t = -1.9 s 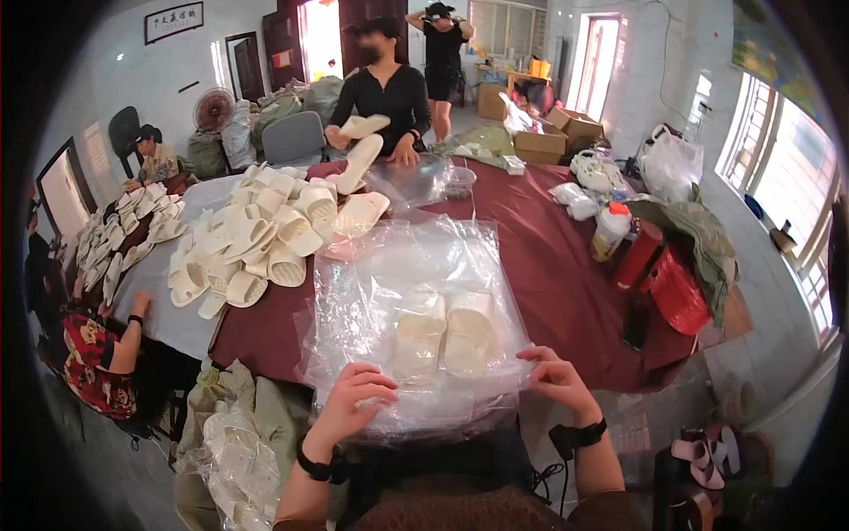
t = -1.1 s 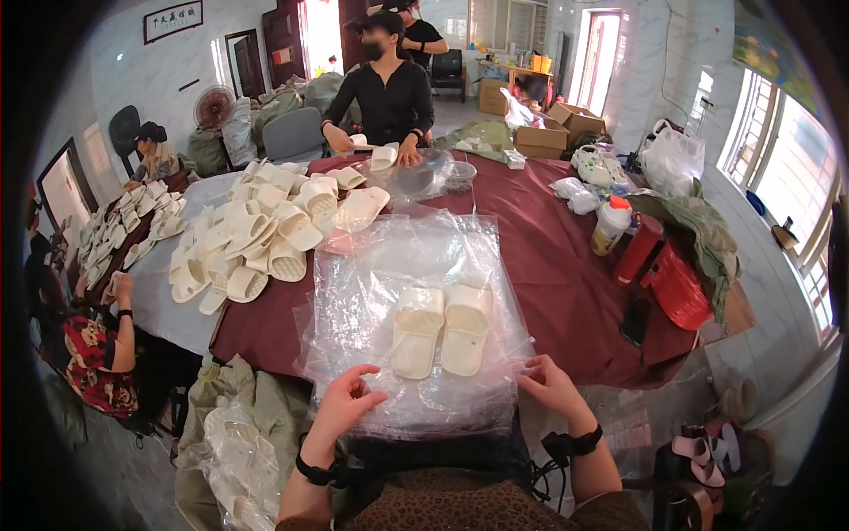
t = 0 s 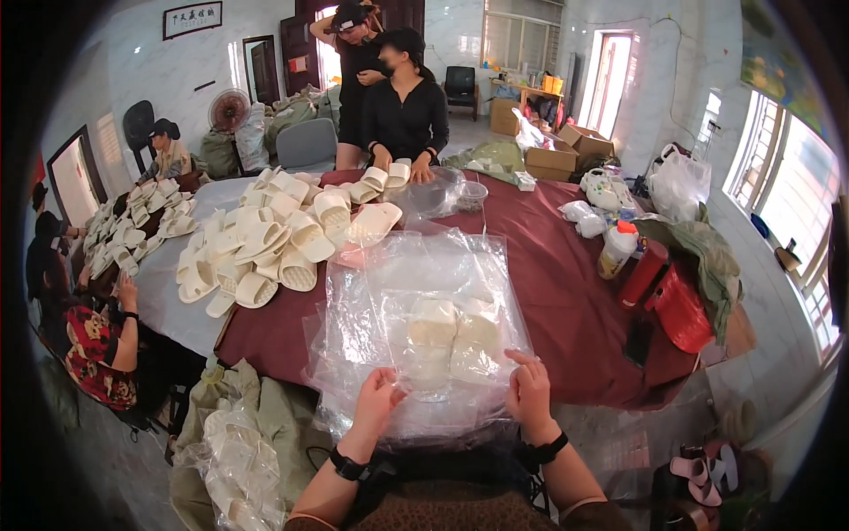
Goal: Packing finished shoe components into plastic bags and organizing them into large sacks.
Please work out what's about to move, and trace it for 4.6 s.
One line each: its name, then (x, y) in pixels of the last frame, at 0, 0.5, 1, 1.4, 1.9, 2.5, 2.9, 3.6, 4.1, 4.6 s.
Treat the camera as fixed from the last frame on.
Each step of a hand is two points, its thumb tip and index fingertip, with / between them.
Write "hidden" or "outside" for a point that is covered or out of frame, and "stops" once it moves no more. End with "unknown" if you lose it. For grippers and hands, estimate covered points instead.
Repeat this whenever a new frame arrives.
pair of cream slippers in a clear bag: (452, 345) (469, 344) (307, 369) (237, 486) (227, 454) stops
cream slide slipper: hidden hidden hidden hidden hidden hidden (264, 259) (365, 302) (406, 334) (405, 343)
cream slide slipper: hidden hidden hidden hidden hidden hidden (280, 244) (429, 258) (482, 337) (482, 340)
left hand: (396, 385)/(394, 374) (420, 356)/(440, 356) (284, 405)/(274, 378) (235, 521)/(232, 517) (244, 426)/(203, 386) (264, 274)/(236, 246) (271, 248)/(262, 242) (439, 288)/(429, 270) (372, 336)/(375, 310) (381, 350)/(366, 336)
right hand: (516, 379)/(519, 382) (503, 367)/(500, 363) (447, 412)/(423, 379) (459, 361)/(453, 339) (452, 369)/(450, 347) (454, 380)/(454, 354) (454, 373)/(456, 353) (447, 374)/(448, 350) (443, 387)/(448, 356) (477, 384)/(511, 348)

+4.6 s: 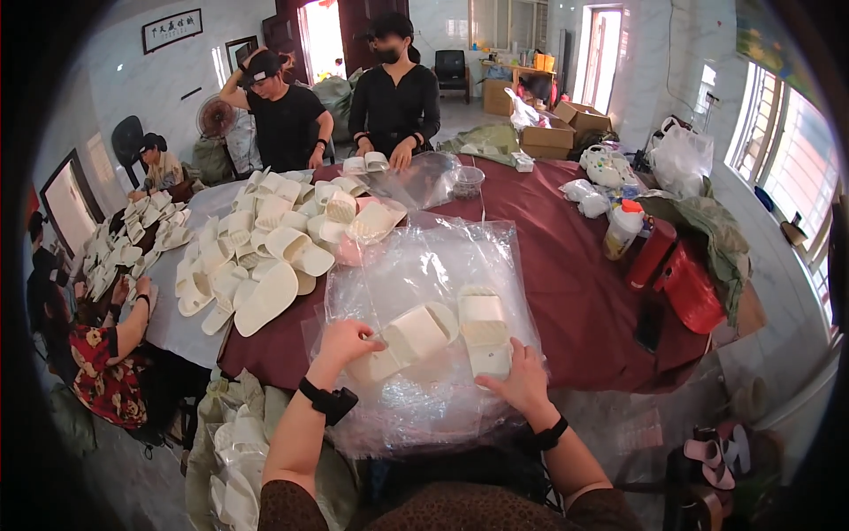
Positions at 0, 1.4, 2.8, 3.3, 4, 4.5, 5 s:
cream slide slipper: (406, 341) (412, 332) (460, 318) (533, 341) (565, 398) (564, 406) (491, 439)
cream slide slipper: (486, 333) (464, 302) (502, 301) (552, 310) (588, 352) (587, 360) (517, 397)
left hand: (382, 350)/(366, 336) (431, 359)/(415, 351) (422, 315)/(417, 293) (412, 330)/(412, 322) (447, 390)/(436, 377) (441, 383)/(428, 376) (441, 365)/(436, 369)
right hand: (483, 379)/(517, 340) (438, 318)/(453, 313) (476, 294)/(488, 296) (547, 324)/(554, 331) (580, 369)/(585, 369) (578, 381)/(582, 379) (505, 413)/(519, 408)

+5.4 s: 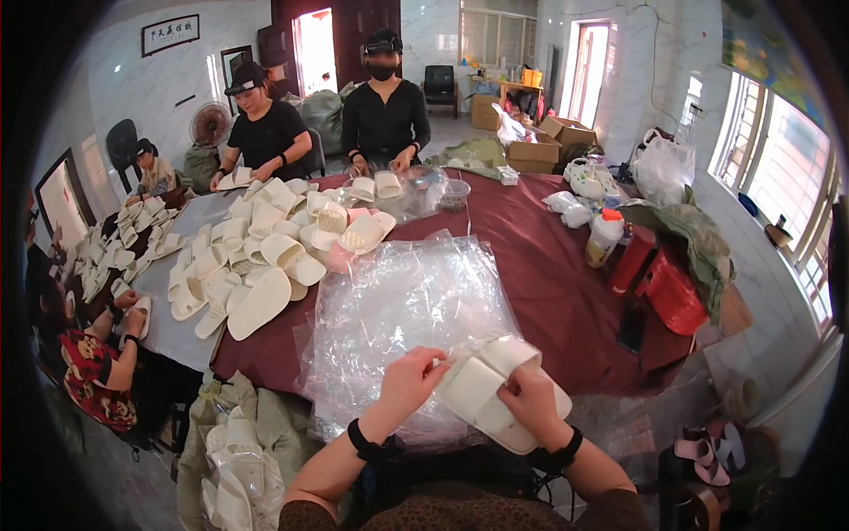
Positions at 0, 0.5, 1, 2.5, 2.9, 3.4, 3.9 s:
cream slide slipper: (483, 404) (427, 325) (399, 325) (399, 325) (399, 325) (399, 325) (404, 337)
cream slide slipper: (520, 369) (463, 315) (441, 321) (441, 321) (441, 321) (441, 321) (443, 333)
left hand: (446, 367)/(443, 357) (484, 376)/(488, 365) (411, 389)/(405, 347) (384, 366)/(379, 357) (412, 384)/(414, 361) (407, 369)/(382, 347) (410, 357)/(393, 334)
right hand: (501, 386)/(514, 388) (452, 324)/(464, 328) (413, 370)/(417, 344) (505, 335)/(511, 331) (497, 345)/(508, 336) (456, 357)/(473, 340) (462, 356)/(476, 339)

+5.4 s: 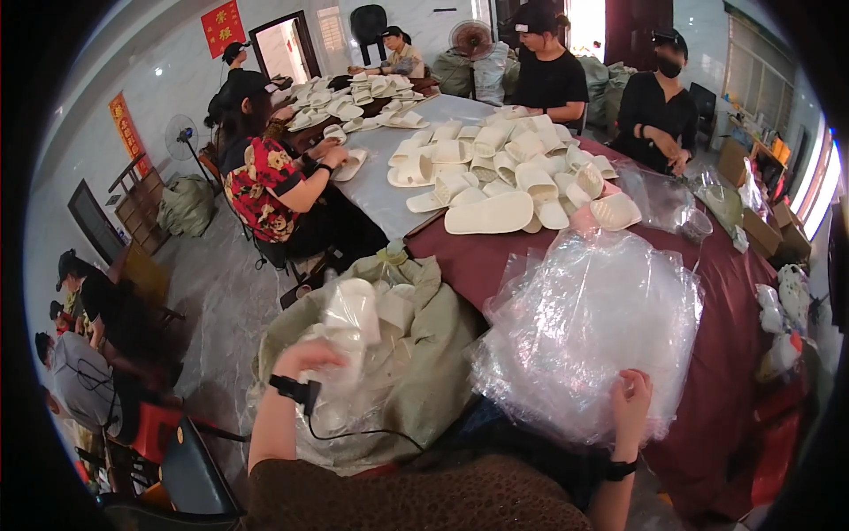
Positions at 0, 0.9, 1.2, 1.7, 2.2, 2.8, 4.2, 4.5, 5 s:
clear plastic bag: (354, 345) (390, 301) stops
cream slide slipper: (488, 214) (488, 214) (488, 214) (492, 191) (538, 133) (606, 307) (596, 342) (604, 345) (614, 347)
cream slide slipper: hidden hidden hidden (519, 187) (564, 193) (637, 375) (646, 366) (653, 358) (657, 353)
left hand: (342, 366)/(346, 358) (416, 314)/(387, 262) (521, 255)/(505, 207) (506, 209)/(495, 188) (541, 121)/(526, 116) (597, 260)/(608, 267) (592, 318)/(587, 314) (602, 334)/(591, 321) (586, 373)/(596, 338)
right hand: (621, 385)/(624, 378) (619, 386)/(623, 382) (615, 385)/(618, 381) (615, 391)/(619, 388) (615, 387)/(620, 379) (620, 399)/(628, 383) (656, 374)/(670, 364) (617, 350)/(636, 352) (632, 339)/(638, 356)

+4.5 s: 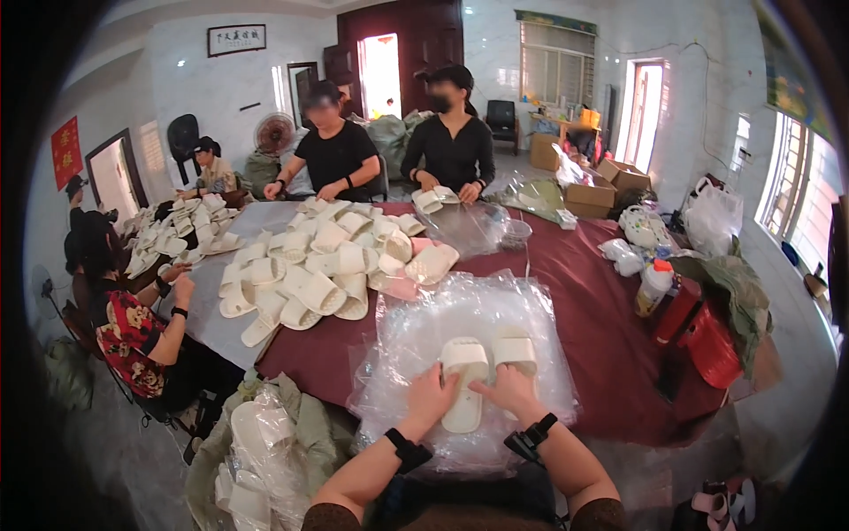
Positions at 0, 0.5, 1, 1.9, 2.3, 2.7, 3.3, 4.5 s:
cream slide slipper: (463, 384) (474, 380) (510, 363) (572, 332) (537, 349) (542, 348) (547, 349) (485, 430)
cream slide slipper: (516, 368) (516, 363) (539, 347) (608, 309) (579, 324) (587, 317) (580, 322) (515, 389)
clear plastic bag: (471, 358) (471, 358) (471, 358) (471, 358) (471, 358) (551, 259) (449, 359) (469, 358)
left hand: (455, 375)/(441, 369) (461, 413)/(452, 381) (430, 422)/(431, 405) (474, 417)/(474, 398) (542, 294)/(535, 260) (509, 259)/(514, 257) (422, 397)/(423, 392) (456, 390)/(441, 380)
right hand: (478, 381)/(499, 371) (487, 364)/(504, 372) (527, 350)/(529, 368) (588, 324)/(586, 340) (534, 353)/(542, 365) (538, 356)/(545, 368) (567, 337)/(571, 353) (498, 394)/(510, 408)

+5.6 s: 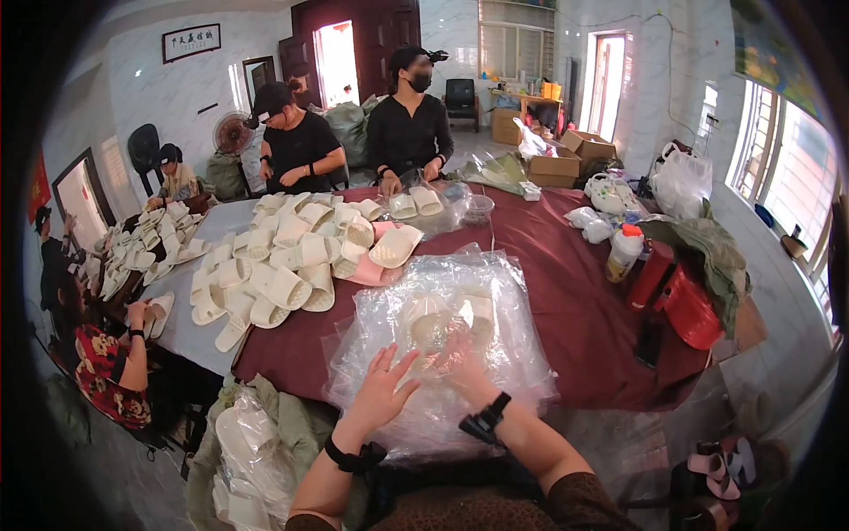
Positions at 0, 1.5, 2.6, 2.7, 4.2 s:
cream slide slipper: (427, 327) (427, 327) (427, 327) (427, 327) (428, 348)
cream slide slipper: (472, 321) (472, 321) (472, 321) (472, 321) (474, 341)
clear plastic bag: (444, 339) (443, 358) (446, 351) stops
left hand: (422, 391)/(421, 357) (381, 445)/(387, 423) (427, 389)/(424, 365) (431, 391)/(429, 366) (415, 375)/(390, 367)
right hand: (435, 366)/(440, 345) (525, 408)/(524, 403) (513, 368)/(521, 367) (513, 368)/(522, 365) unknown

